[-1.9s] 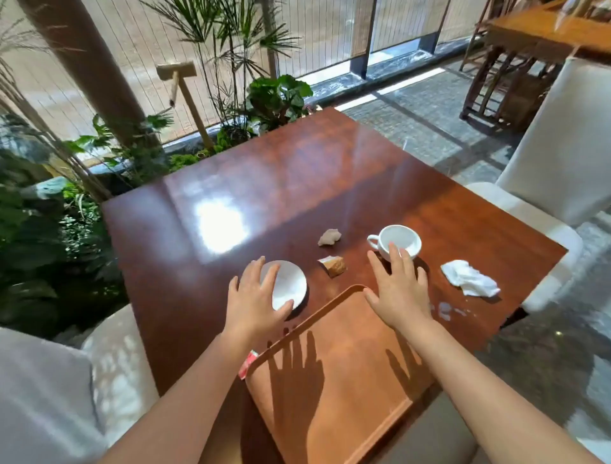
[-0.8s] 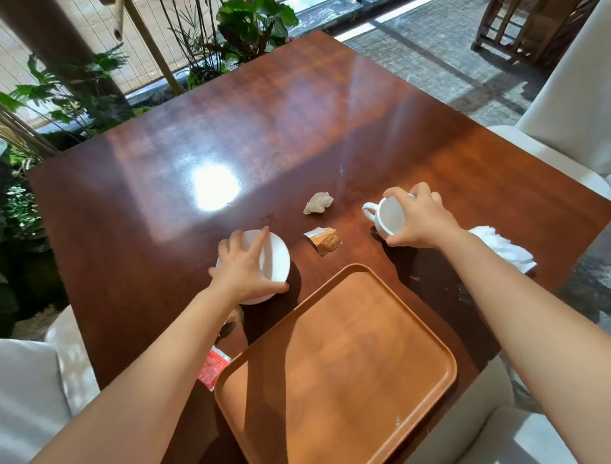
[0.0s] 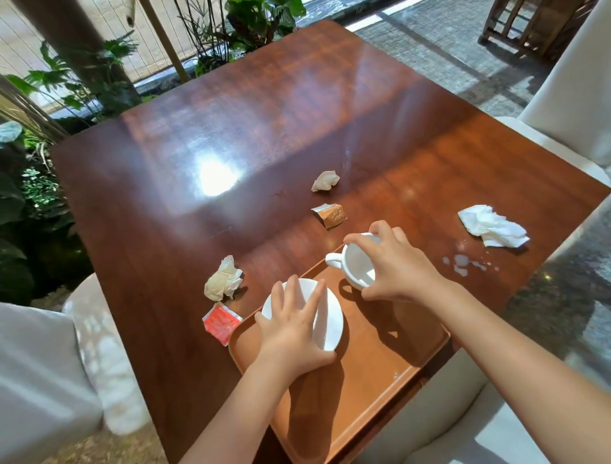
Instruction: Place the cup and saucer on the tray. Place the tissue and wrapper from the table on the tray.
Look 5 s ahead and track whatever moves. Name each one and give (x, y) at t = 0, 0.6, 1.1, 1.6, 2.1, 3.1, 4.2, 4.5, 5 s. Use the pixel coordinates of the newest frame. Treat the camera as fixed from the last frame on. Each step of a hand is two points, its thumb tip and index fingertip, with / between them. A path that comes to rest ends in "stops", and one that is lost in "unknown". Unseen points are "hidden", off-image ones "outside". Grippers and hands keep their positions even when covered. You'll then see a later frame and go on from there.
white tissue: (493, 227) (493, 227) (493, 227) (475, 213) (402, 196) (349, 322) (394, 334) stops
small crumpled beige tissue: (326, 181) (326, 181) (326, 181) (309, 189) (291, 199) (265, 294) (340, 382) stops
left hand: (334, 347)/(323, 276) (341, 322)/(317, 270) (319, 201)/(321, 174) (319, 183)/(337, 180) (292, 199)/(301, 193) (266, 299)/(264, 271) (349, 458)/(355, 390) (303, 374)/(306, 342) (222, 329)/(226, 297)
right hand: (359, 291)/(347, 238) (353, 288)/(349, 232) (448, 223)/(448, 196) (485, 231)/(472, 219) (413, 206)/(400, 201) (376, 348)/(349, 322) (406, 378)/(390, 346) (393, 335)/(381, 309) (331, 220)/(314, 211)

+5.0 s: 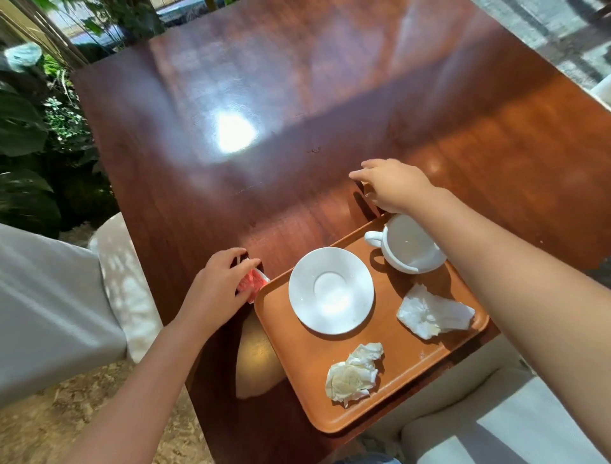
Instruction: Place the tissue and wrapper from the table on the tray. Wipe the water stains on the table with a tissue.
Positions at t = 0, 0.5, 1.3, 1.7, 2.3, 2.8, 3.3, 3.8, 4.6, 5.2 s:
orange-brown tray: (368, 316) (368, 316) (368, 316) (368, 316) (362, 305) (333, 233) stops
white tissue: (432, 313) (432, 313) (432, 313) (432, 313) (432, 313) (432, 313) (380, 223) (429, 222) (581, 231) (564, 226)
torn brown and white wrapper: (368, 189) (365, 191) (385, 314) (338, 234) stops
red sachet wrapper: (253, 282) (255, 276) (309, 352) (313, 345) (276, 244) stops
left hand: (247, 286)/(253, 254) (251, 278)/(253, 249) (311, 337)/(310, 326) (322, 348)/(314, 325) (352, 397)/(353, 397) (303, 303)/(310, 300) (373, 338)/(381, 296) (380, 339)/(391, 299) (388, 337)/(397, 294) (387, 338)/(396, 294)
right hand: (372, 187)/(354, 174) (369, 180)/(355, 169) (390, 314)/(395, 297) (389, 325)/(393, 320) (425, 355)/(413, 355) (378, 277)/(371, 279) (386, 255)/(379, 234) (443, 242)/(430, 226) (573, 252)/(567, 227) (526, 249)/(524, 220)

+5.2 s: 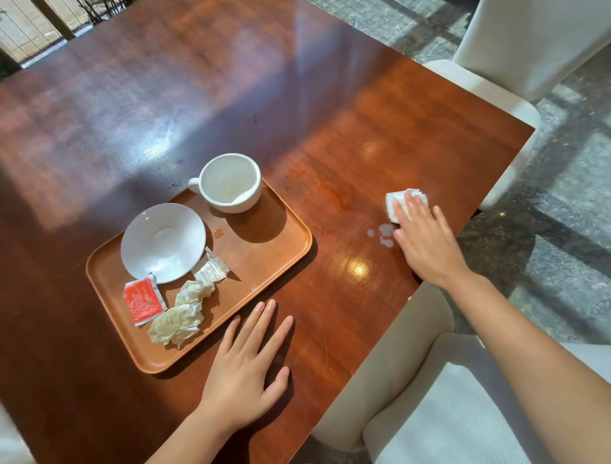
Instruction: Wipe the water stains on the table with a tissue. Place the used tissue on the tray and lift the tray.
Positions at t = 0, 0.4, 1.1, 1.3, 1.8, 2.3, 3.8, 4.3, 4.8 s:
white tissue: (406, 205) (359, 252) (350, 270) (351, 293) (389, 272) (347, 299) (244, 250) (241, 257) (241, 257)
left hand: (287, 364)/(289, 313) (288, 363)/(288, 313) (289, 362)/(289, 314) (289, 362)/(290, 314) (288, 362)/(289, 312) (289, 361)/(289, 313) (285, 362)/(286, 315) (256, 375)/(252, 323) (130, 320)/(95, 298)
right hand: (394, 231)/(393, 201) (358, 280)/(347, 246) (368, 280)/(348, 266) (365, 296)/(349, 293) (390, 264)/(384, 256) (361, 303)/(345, 288) (264, 250)/(257, 244) (262, 251)/(257, 233) (289, 209)/(289, 192)

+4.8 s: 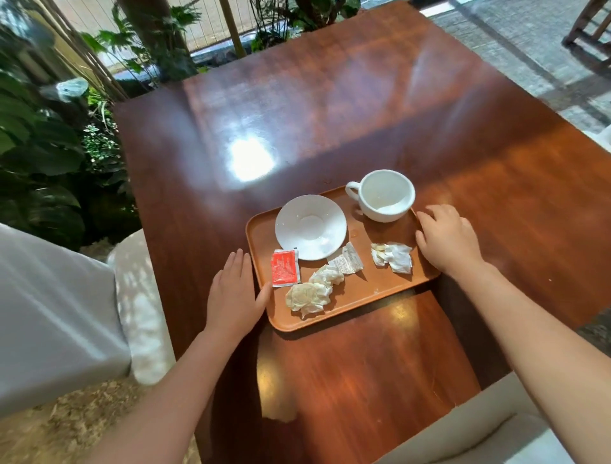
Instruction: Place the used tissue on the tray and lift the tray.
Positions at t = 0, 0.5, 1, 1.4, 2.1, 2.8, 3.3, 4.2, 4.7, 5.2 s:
orange-brown tray: (342, 256) (338, 256) (330, 259) (311, 260) (57, 348) hidden hidden hidden hidden hidden
left hand: (268, 279)/(246, 252) (258, 275)/(253, 273) (244, 275)/(241, 271) (222, 277)/(220, 271) outside unknown
right hand: (424, 232)/(426, 218) (418, 231)/(417, 223) (410, 232)/(408, 228) (394, 227)/(392, 223) (239, 215)/(238, 212) outside outside outside unknown

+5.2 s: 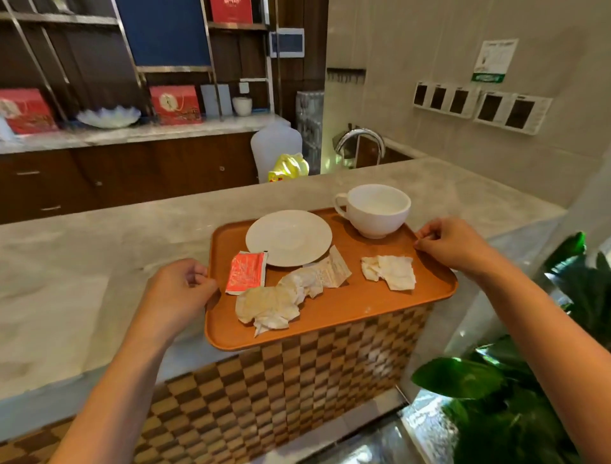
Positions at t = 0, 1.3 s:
orange-brown tray: (327, 276) (325, 223)
left hand: (208, 282)/(213, 282) (259, 229)/(258, 228)
right hand: (413, 237)/(410, 241) (375, 202)/(373, 204)

